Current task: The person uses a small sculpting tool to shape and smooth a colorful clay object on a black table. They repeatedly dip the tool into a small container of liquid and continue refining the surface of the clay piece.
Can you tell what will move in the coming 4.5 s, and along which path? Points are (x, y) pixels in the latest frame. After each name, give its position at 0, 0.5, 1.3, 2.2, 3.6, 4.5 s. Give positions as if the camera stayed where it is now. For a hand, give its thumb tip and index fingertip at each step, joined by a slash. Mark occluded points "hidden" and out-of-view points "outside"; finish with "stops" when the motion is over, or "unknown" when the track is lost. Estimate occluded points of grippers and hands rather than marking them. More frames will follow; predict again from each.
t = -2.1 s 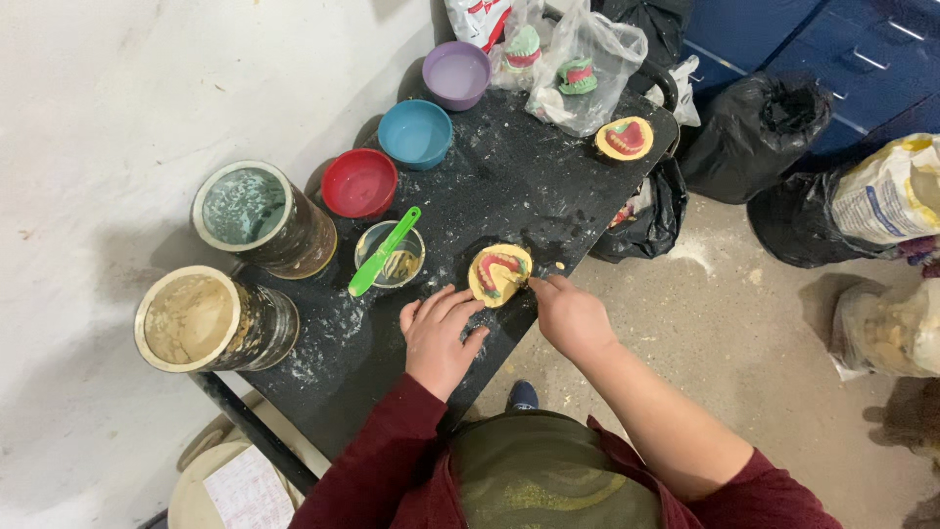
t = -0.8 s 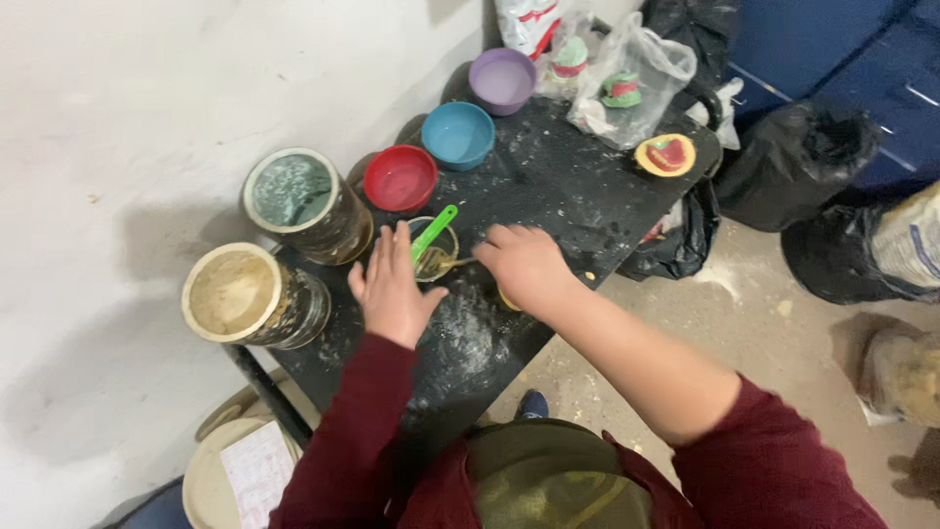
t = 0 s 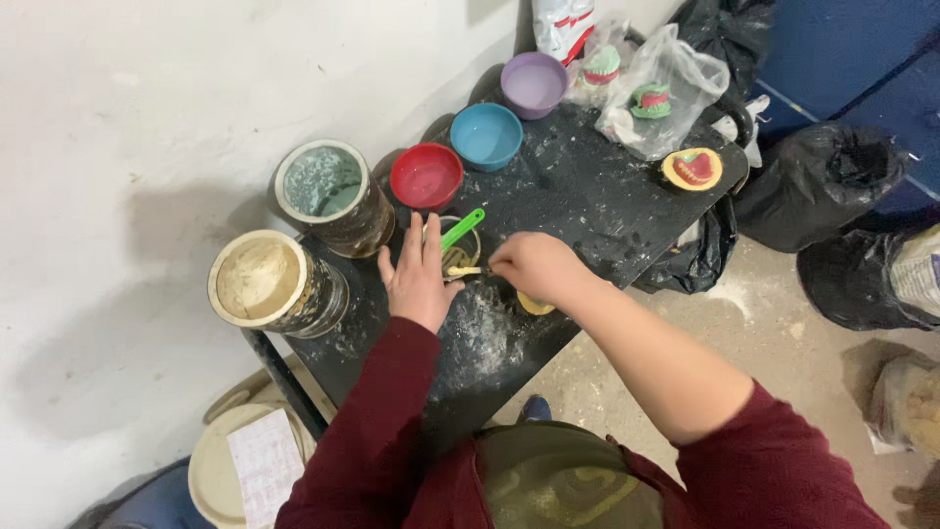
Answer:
small metal sculpting spatula: (482, 270) (598, 305) (589, 302) (579, 303) stops
yellow plaster mold with U-shaped pink denture: (536, 295) (560, 284) (550, 282) (539, 284) stops
left hand: (458, 287)/(432, 216) (558, 333)/(534, 254) (538, 320)/(523, 246) (537, 341)/(520, 268) stops
right hand: (492, 264)/(493, 265) (608, 316)/(607, 304) (607, 313)/(601, 306) (596, 320)/(591, 307) (586, 324)/(583, 314) (600, 322)/(592, 312)

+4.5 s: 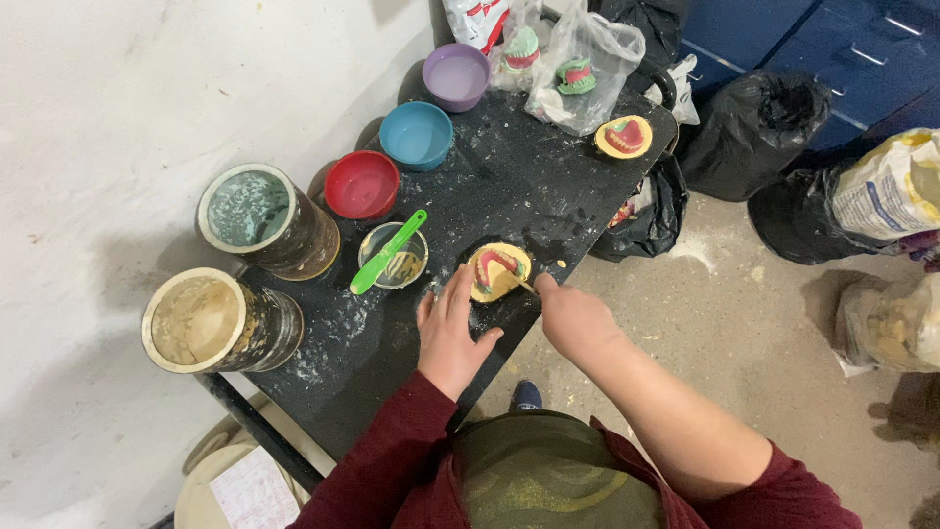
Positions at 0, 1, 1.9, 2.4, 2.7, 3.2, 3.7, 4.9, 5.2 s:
small metal sculpting spatula: (530, 289) (531, 287) (492, 265) (446, 267) (422, 268) (519, 259) (555, 263) (537, 261) (541, 255)
left hand: (498, 332)/(468, 265) (499, 333)/(472, 267) (433, 310)/(392, 252) (407, 292)/(366, 227) (405, 291)/(367, 227) (442, 303)/(417, 243) (503, 307)/(465, 242) (511, 355)/(489, 303) (516, 356)/(501, 308)
right hand: (555, 304)/(546, 296) (557, 309)/(545, 293) (517, 270)/(507, 262) (418, 247)/(422, 259) (442, 266)/(441, 260) (535, 258)/(528, 254) (567, 263)/(564, 257) (544, 260)/(543, 254) (546, 254)/(546, 248)

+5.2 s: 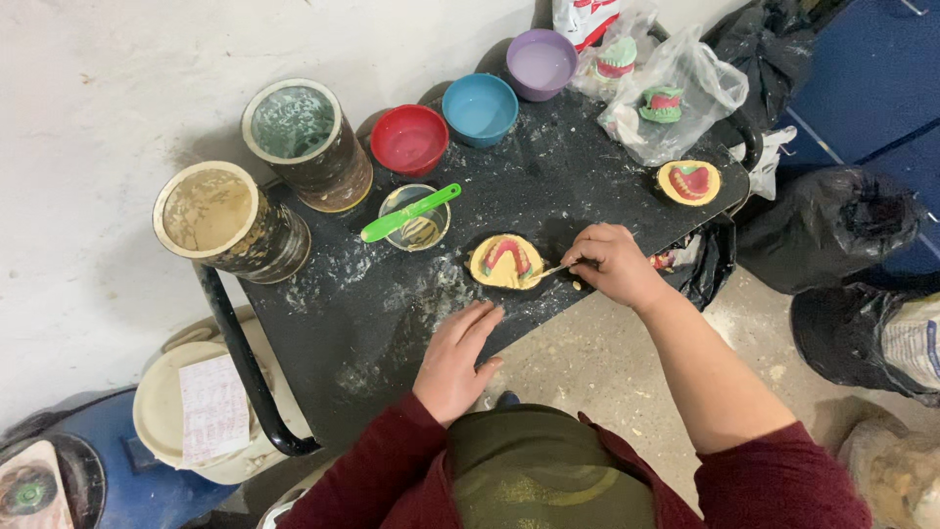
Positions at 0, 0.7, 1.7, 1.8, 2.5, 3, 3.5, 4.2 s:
small metal sculpting spatula: (560, 267) (554, 266) (461, 226) (473, 227) (551, 240) (556, 275) (560, 292) (548, 289)
left hand: (496, 357)/(498, 304) (497, 356)/(502, 318) (446, 240)/(410, 172) (445, 241)/(409, 173) (467, 250)/(428, 179) (495, 300)/(486, 228) (503, 295)/(485, 226) (503, 303)/(483, 230)
right hand: (565, 268)/(567, 263) (561, 263)/(562, 257) (492, 261)/(483, 236) (500, 243)/(496, 232) (563, 250)/(561, 244) (572, 286)/(567, 274) (572, 302)/(569, 293) (560, 298)/(556, 290)

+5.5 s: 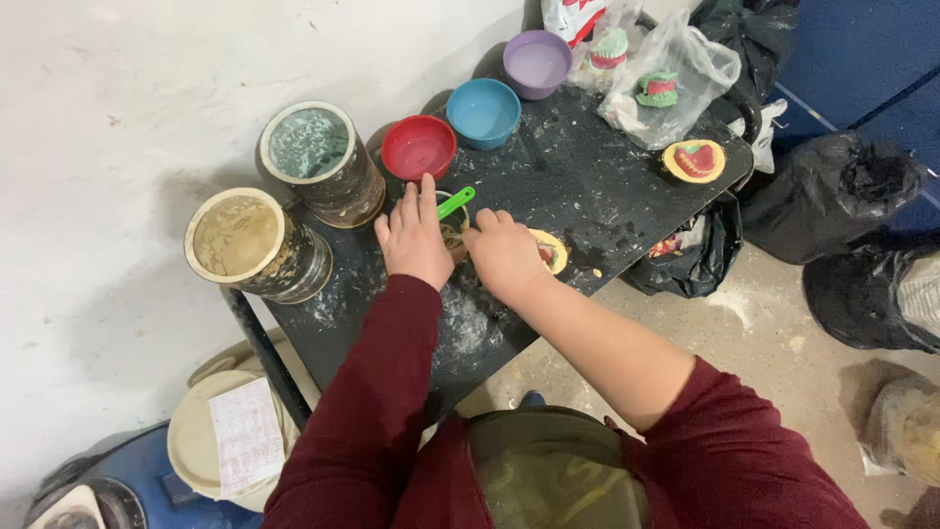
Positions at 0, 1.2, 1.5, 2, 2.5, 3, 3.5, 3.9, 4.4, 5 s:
small metal sculpting spatula: hidden (553, 277) (553, 277) (560, 283) (552, 272) (554, 271) (552, 274) (573, 274) (579, 269) (582, 263)
left hand: (458, 251)/(424, 178) (520, 291)/(496, 226) stops
right hand: (481, 251)/(474, 243) (575, 297)/(562, 282) (575, 292)/(561, 279) (575, 299)/(564, 284) (574, 293)/(560, 278) (580, 294)/(564, 276) (575, 294)/(559, 278) (599, 286)/(582, 280) (602, 274)/(589, 272) (607, 260)/(594, 261)

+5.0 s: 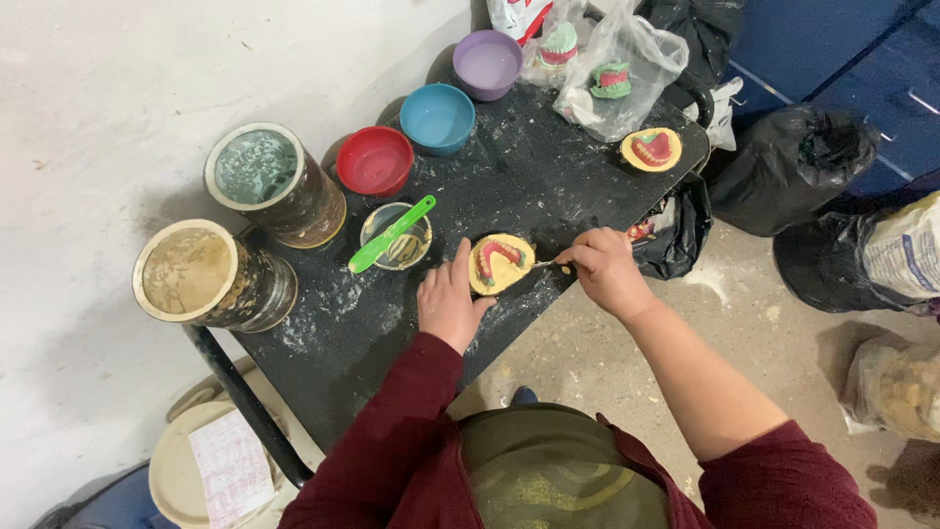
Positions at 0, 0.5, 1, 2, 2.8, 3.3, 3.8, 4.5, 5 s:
small metal sculpting spatula: (551, 263) (548, 252) (536, 228) (447, 222) (503, 220) (515, 222) (535, 228) (475, 229) (460, 241)
left hand: (492, 304)/(462, 240) (485, 300)/(459, 239) (469, 301)/(448, 242) (430, 253)/(379, 191) (474, 302)/(454, 255) (476, 303)/(457, 257) (479, 304)/(461, 259) (422, 276)/(369, 206) (427, 255)/(377, 196)
right hand: (575, 258)/(562, 260) (573, 247)/(561, 250) (561, 223)/(547, 226) (470, 225)/(461, 218) (514, 213)/(512, 212) (523, 214)/(521, 213) (543, 220)/(541, 218) (496, 245)/(488, 232) (476, 251)/(480, 248)

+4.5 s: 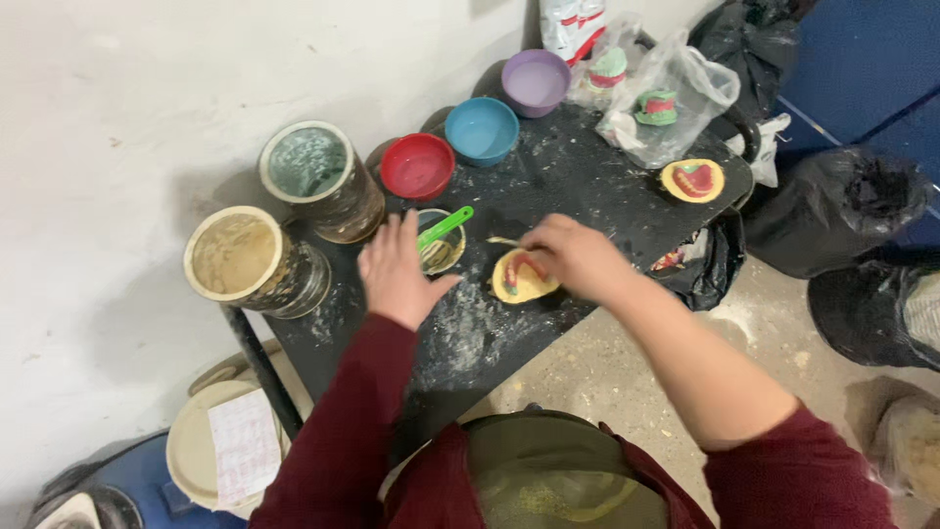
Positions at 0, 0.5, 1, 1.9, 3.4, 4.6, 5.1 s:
small metal sculpting spatula: (511, 242) (494, 252) (590, 298) hidden (527, 305) (538, 295) (541, 294)
left hand: (454, 283)/(411, 210) (460, 263)/(419, 201) (513, 322)/(490, 258) (442, 275)/(418, 202) (485, 377)/(486, 354) (480, 374)/(481, 353) (486, 366)/(487, 346)
right hand: (530, 261)/(523, 247) (508, 264)/(512, 262) (596, 269)/(581, 281) (463, 235)/(469, 229) (536, 310)/(535, 306) (553, 293)/(552, 293) (556, 293)/(554, 292)

